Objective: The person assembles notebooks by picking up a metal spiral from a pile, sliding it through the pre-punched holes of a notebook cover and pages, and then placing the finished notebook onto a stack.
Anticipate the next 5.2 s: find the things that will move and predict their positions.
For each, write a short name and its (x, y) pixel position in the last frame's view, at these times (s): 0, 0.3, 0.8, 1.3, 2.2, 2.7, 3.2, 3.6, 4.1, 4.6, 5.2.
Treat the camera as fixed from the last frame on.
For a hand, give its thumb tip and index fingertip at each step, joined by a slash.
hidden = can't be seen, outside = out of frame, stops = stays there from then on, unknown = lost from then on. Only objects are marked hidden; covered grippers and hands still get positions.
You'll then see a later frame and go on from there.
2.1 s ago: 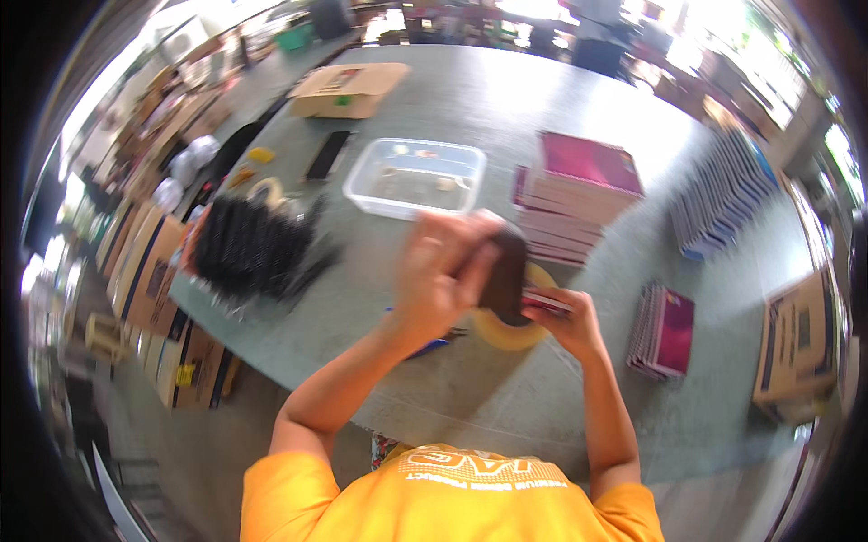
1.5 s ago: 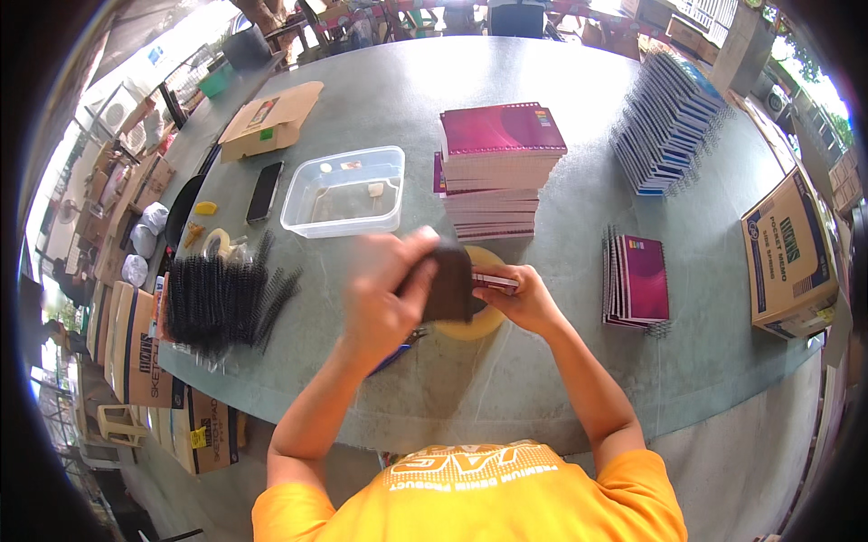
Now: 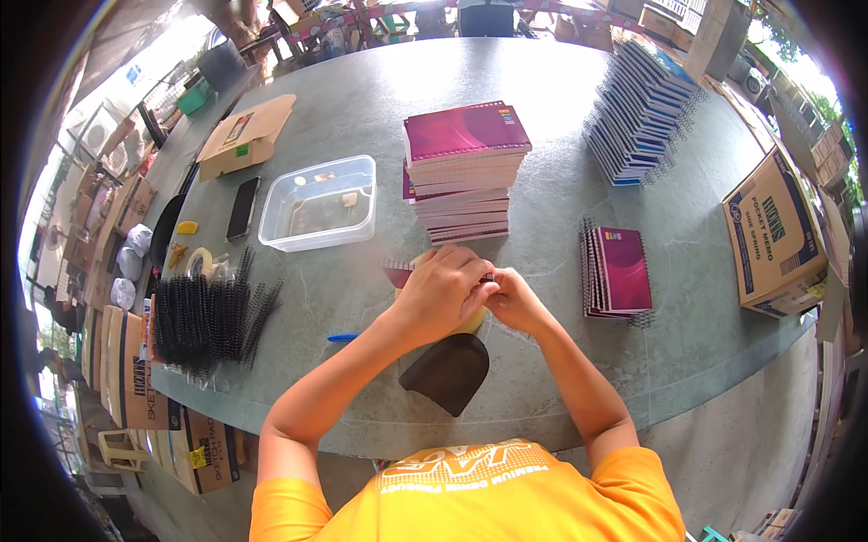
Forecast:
maroon notebook: (437, 276) (435, 278) (455, 284) (633, 251) (619, 267) stops
maroon notebook: (465, 130) (465, 130) (465, 130) (465, 130) (465, 130) (478, 206) (452, 275) (452, 278) (450, 266) (439, 273) (428, 280)
black metal spiral: hidden hidden hidden hidden hidden hidden hidden hidden (267, 301) (303, 294) (355, 292)
left hand: (482, 292)/(487, 270) (480, 291)/(489, 276) (476, 292)/(484, 275) (474, 284)/(480, 257) (425, 169)/(428, 143) (436, 214)/(433, 198) (440, 293)/(438, 278) (430, 295)/(425, 277) (269, 331)/(267, 321) (304, 293)/(317, 296) (370, 294)/(368, 282)
right hand: (467, 295)/(457, 288) (472, 294)/(462, 294) (467, 302)/(457, 294) (630, 285)/(633, 255) (594, 304)/(612, 271) (567, 261)/(591, 218) (453, 279)/(463, 242) (432, 292)/(427, 277) (431, 269)/(428, 258) (418, 276)/(420, 267) (408, 279)/(399, 266)

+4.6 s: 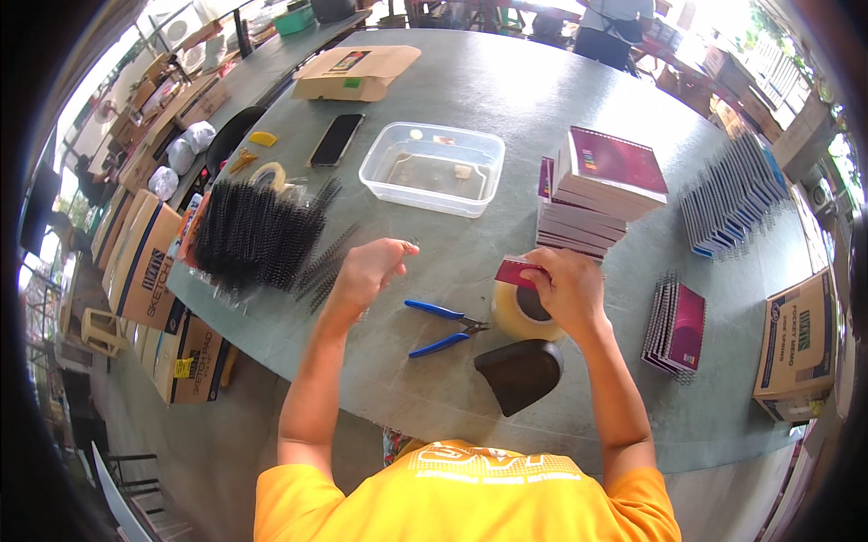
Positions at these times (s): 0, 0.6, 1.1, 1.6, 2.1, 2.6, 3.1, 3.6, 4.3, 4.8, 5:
dark brown rubber pad: (521, 374) (521, 374) (521, 374) (521, 374) (530, 374) (492, 346) (523, 299) (558, 306) (523, 370) stops
maroon notebook: (534, 275) (530, 278) (529, 279) (527, 277) (529, 277) (540, 278) (542, 280) (556, 278) (561, 280) (560, 283) (549, 281)
black metal spiral: (396, 249) (460, 266) (461, 265) (474, 263) (457, 259) (466, 238) (525, 260) (546, 267) (554, 270) (559, 274) (550, 274)
left hand: (400, 249)/(408, 256) (475, 274)/(475, 261) (480, 262)/(481, 265) (497, 270)/(494, 253) (527, 355)/(531, 329) (487, 319)/(506, 307) (506, 289)/(525, 267) (533, 285)/(559, 263) (548, 279)/(554, 262) (575, 288)/(586, 269) (582, 301)/(589, 287)
right hand: (525, 272)/(531, 264) (519, 272)/(513, 256) (522, 276)/(509, 263) (518, 270)/(515, 258) (523, 265)/(522, 250) (560, 287)/(556, 266) (554, 299)/(548, 276) (554, 296)/(548, 274) (565, 287)/(560, 273) (556, 297)/(553, 289) (560, 300)/(554, 291)

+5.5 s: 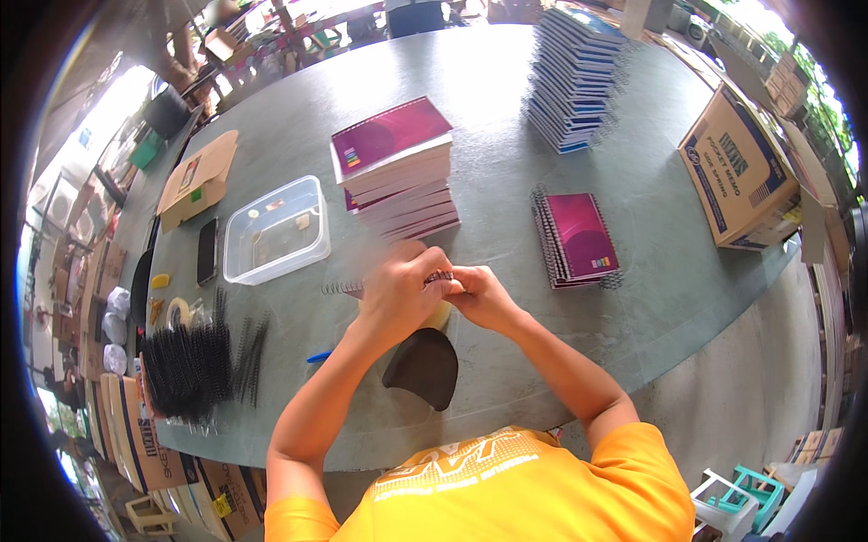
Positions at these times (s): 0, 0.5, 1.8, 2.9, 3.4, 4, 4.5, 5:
maroon notebook: (423, 282) (581, 227) (570, 239) (577, 235) stops
maroon notebook: (391, 134) (391, 134) (391, 134) (403, 275) (380, 279) (392, 268) (389, 268) (384, 272)
black metal spiral: (387, 283) (611, 242) hidden hidden hidden hidden hidden hidden
black metal spiral: hidden hidden hidden hidden (263, 349) (342, 326) (333, 298) (340, 301)
left hand: (446, 284)/(439, 268) (556, 287)/(570, 272) (482, 289)/(484, 277) (261, 368)/(255, 370) (268, 358)/(261, 350) (363, 314)/(345, 279) (344, 287)/(336, 282) (329, 269)/(347, 302)
right hand: (440, 293)/(426, 280) (611, 210)/(604, 187) (528, 210)/(548, 193) (404, 283)/(401, 272) (373, 277)/(375, 272) (369, 277)/(375, 272) (356, 281)/(355, 274) (355, 279)/(352, 271)

